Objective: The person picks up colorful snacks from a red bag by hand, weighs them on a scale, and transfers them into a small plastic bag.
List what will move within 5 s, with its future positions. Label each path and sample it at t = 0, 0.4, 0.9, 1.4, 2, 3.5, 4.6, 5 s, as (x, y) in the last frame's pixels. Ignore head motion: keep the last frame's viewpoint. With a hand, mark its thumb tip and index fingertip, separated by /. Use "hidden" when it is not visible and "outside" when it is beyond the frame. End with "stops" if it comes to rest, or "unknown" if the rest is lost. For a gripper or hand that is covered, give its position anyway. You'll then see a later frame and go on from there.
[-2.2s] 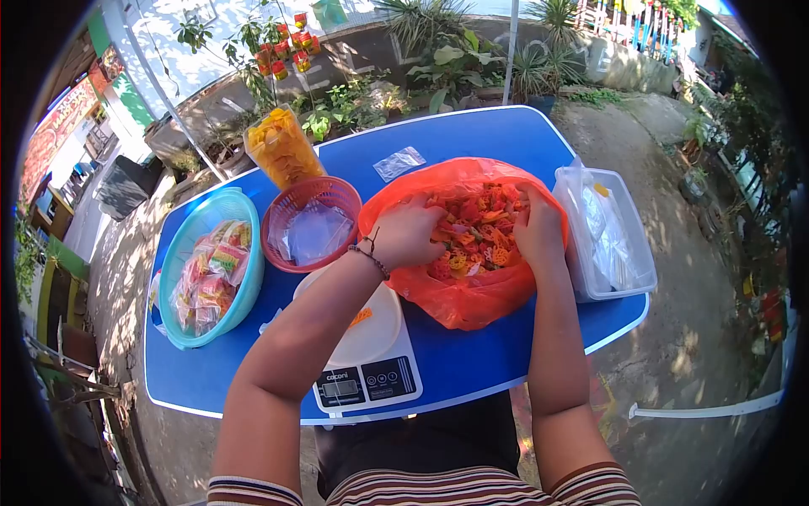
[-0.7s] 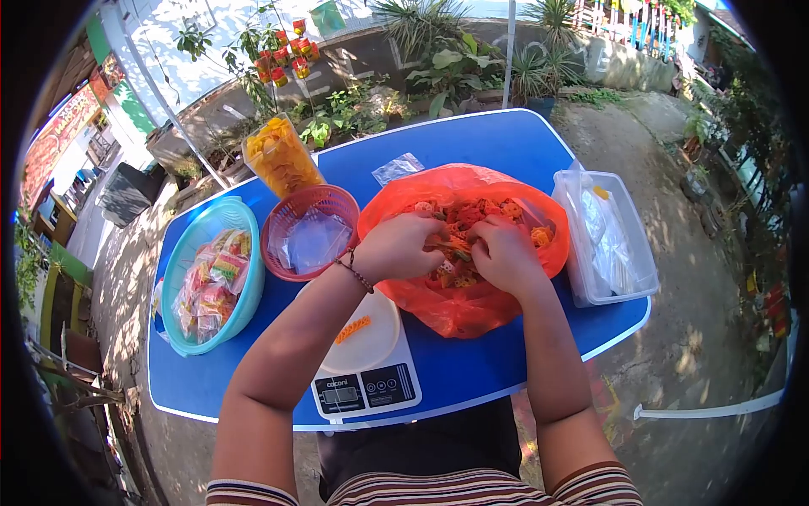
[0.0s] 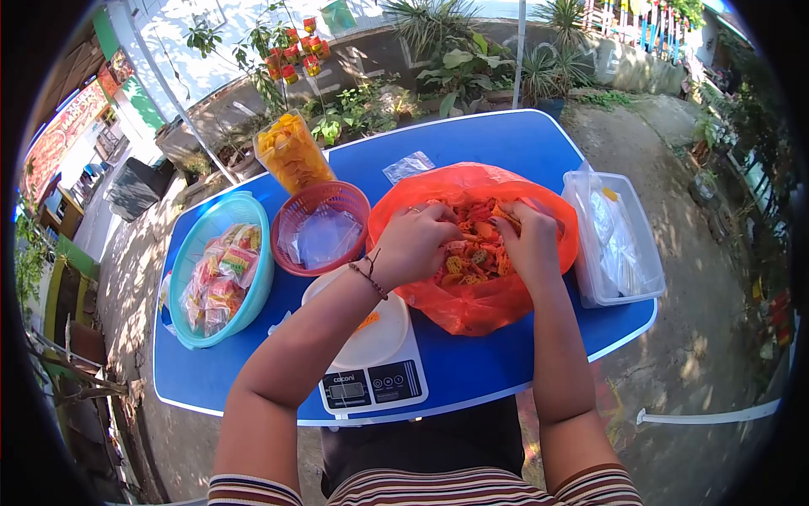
left hand: (449, 255)/(456, 244) (444, 251)/(449, 238) (449, 245)/(450, 242) (449, 260)/(453, 248) (441, 247)/(439, 240) (447, 286)/(452, 274) (468, 305)/(469, 284) (485, 344)/(476, 317)
right hand: (497, 219)/(504, 207) (503, 215)/(498, 205) (519, 209)/(514, 202) (494, 247)/(493, 228) (468, 238)/(459, 226) (476, 283)/(483, 268) (527, 276)/(529, 270) (516, 268)/(501, 252)

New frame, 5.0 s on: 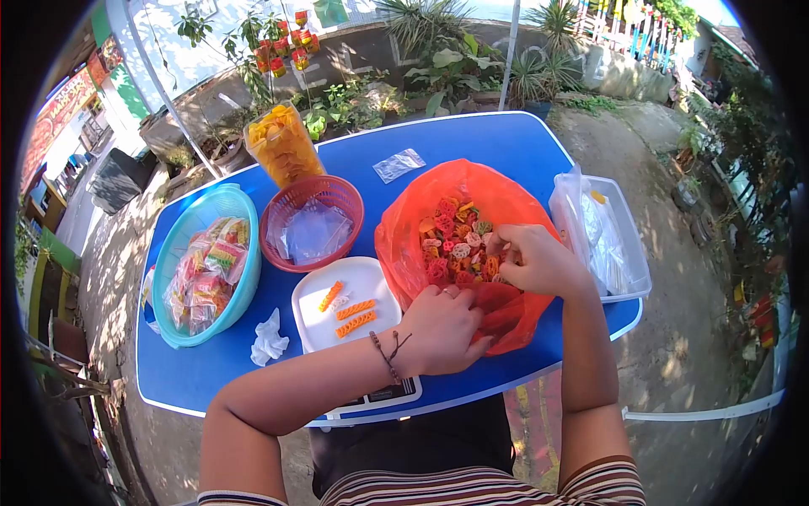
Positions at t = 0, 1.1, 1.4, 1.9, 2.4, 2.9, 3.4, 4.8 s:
orange spiral snack: hidden hidden hidden hidden (489, 216) (398, 279) (350, 302) (342, 295)
left hand: (479, 341)/(469, 315) (461, 276)/(472, 232) (455, 287)/(464, 234) (432, 252)/(434, 229) (443, 253)/(454, 229) (380, 284)/(377, 274) (306, 303)/(303, 294) (291, 310)/(297, 283)
right hand: (510, 267)/(494, 251) (484, 255)/(472, 248) (520, 227)/(514, 205) (519, 247)/(514, 239) (501, 232)/(499, 222) (406, 289)/(406, 277) (365, 291)/(352, 283) (326, 245)/(317, 244)

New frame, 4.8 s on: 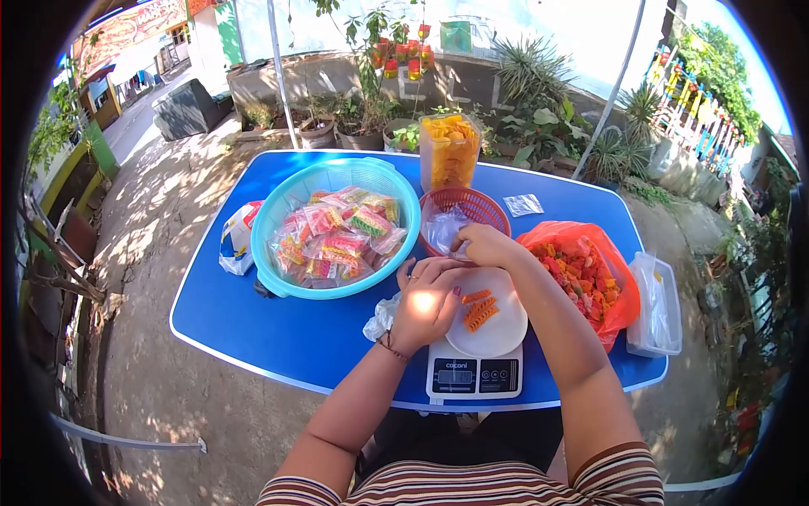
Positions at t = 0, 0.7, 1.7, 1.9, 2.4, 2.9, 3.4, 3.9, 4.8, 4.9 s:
small clear zip bag: (453, 240) (479, 223) (481, 304) (475, 303) (469, 302) (481, 315) (462, 303) (466, 290) stops
orange spiral snack: (482, 318) (482, 318) (482, 318) (482, 318) (479, 318) (477, 319) (475, 319) (480, 312) (458, 301) (458, 301)
left hand: (451, 294)/(468, 272) (458, 290)/(459, 257) (463, 310)/(475, 300) (461, 306)/(472, 294) (465, 305)/(470, 291) (489, 332)/(500, 286) (481, 323)/(465, 262) (479, 312)/(462, 260) (480, 317)/(467, 267) (480, 317)/(465, 266)
right hand: (467, 250)/(453, 247) (487, 244)/(482, 228) (506, 307)/(507, 292) (503, 314)/(500, 301) (493, 332)/(481, 320) (485, 323)/(493, 309) (495, 316)/(493, 299) (497, 316)/(497, 303) (504, 311)/(504, 297) (504, 306)/(503, 294)

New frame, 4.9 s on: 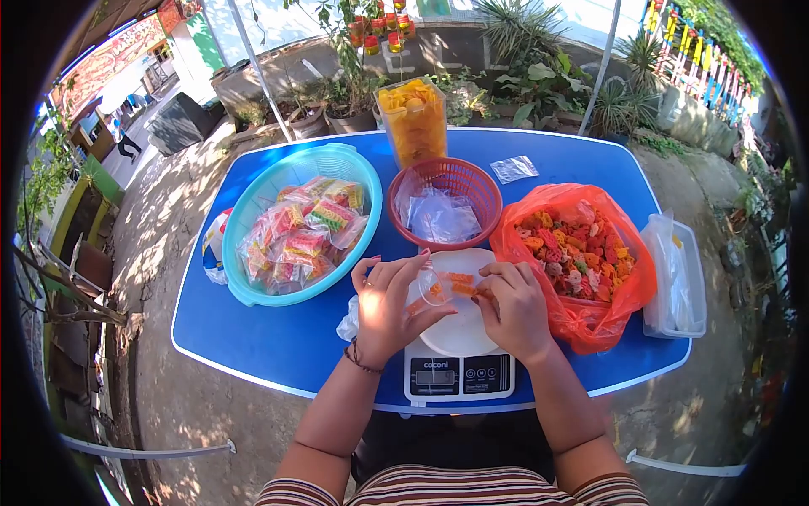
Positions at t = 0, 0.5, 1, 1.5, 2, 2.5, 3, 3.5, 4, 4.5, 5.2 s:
small clear zip bag: (431, 290) (443, 303) (408, 288) (437, 297) (443, 302) (446, 304) (442, 304) (417, 282) (434, 300) (433, 301) (443, 311)
orange spiral snack: (431, 293) (436, 305) (421, 278) hidden hidden hidden hidden hidden hidden hidden hidden
orange spiral snack: (468, 290) (465, 298) (437, 299) hidden hidden hidden hidden hidden hidden hidden hidden
orange spiral snack: (458, 277) (458, 277) (450, 277) (460, 292) (461, 291) (457, 306) hidden hidden hidden hidden hidden
left hand: (453, 312)/(426, 257) (465, 324)/(450, 271) (444, 312)/(401, 251) (458, 319)/(440, 270) (461, 329)/(456, 267) (454, 318)/(447, 268) (453, 312)/(447, 265) (436, 289)/(413, 249) (449, 307)/(438, 268) (446, 310)/(438, 268) (453, 315)/(450, 280)
right hand: (486, 295)/(482, 282) (482, 297)/(480, 291) (479, 296)/(465, 288) (481, 296)/(479, 291) (483, 292)/(478, 282) (474, 297)/(473, 286) (472, 316)/(464, 303) (462, 317)/(454, 306) (484, 296)/(479, 288) (472, 306)/(468, 289) (463, 308)/(463, 305)

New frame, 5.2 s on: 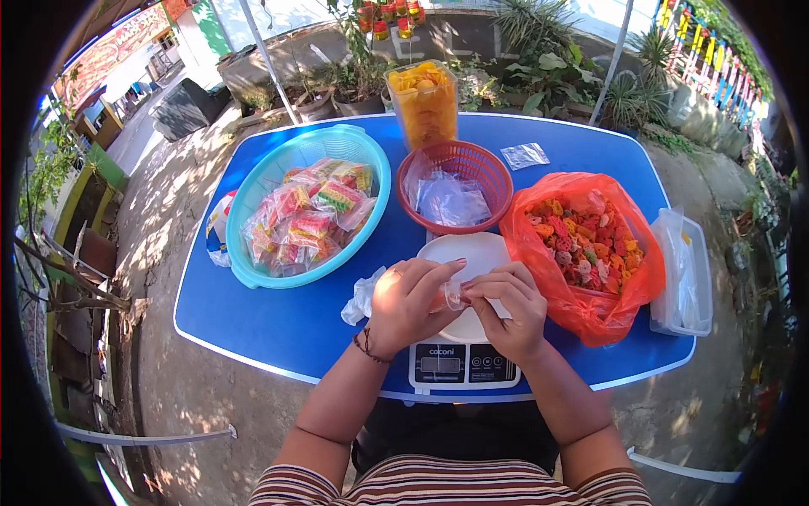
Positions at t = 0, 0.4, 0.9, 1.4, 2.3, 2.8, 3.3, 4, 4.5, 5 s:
small clear zip bag: (451, 296) (447, 295) (463, 291) (460, 284) (466, 274) (467, 292) (479, 286) (467, 299) (463, 312) (461, 288)
left hand: (462, 301)/(460, 264) (461, 301)/(451, 263) (442, 284)/(452, 275) (465, 309)/(464, 271) (450, 288)/(446, 251) (450, 300)/(450, 264) (453, 286)/(455, 273) (446, 286)/(444, 283) (460, 300)/(457, 296) (446, 291)/(450, 276)
right hand: (473, 294)/(472, 291) (470, 308)/(470, 290) (483, 285)/(487, 272) (492, 284)/(495, 280) (485, 292)/(498, 277) (496, 278)/(492, 268) (494, 272)/(502, 239) (489, 291)/(492, 287) (479, 300)/(480, 299) (485, 277)/(491, 254)

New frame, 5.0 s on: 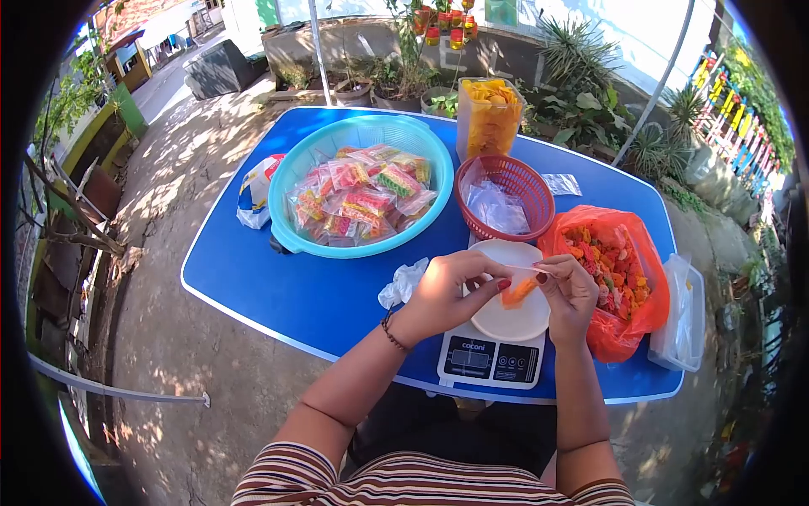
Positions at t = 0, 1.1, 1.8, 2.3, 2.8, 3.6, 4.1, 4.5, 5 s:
small clear zip bag: (518, 283) (348, 150) hidden hidden hidden hidden hidden hidden hidden
left hand: (501, 286)/(507, 273) (351, 211)/(342, 172) (599, 294)/(617, 280) (614, 260)/(611, 243) (600, 255)/(606, 237) (589, 299)/(591, 268) (584, 243)/(593, 227) (579, 263)/(584, 253) (580, 265)/(591, 246)
right hand: (534, 279)/(542, 260) (378, 233)/(368, 194) (628, 272)/(624, 262) (612, 267)/(620, 247) (624, 275)/(625, 264) (603, 297)/(606, 271) (613, 280)/(617, 260) (609, 295)/(611, 284) (614, 286)/(614, 274)

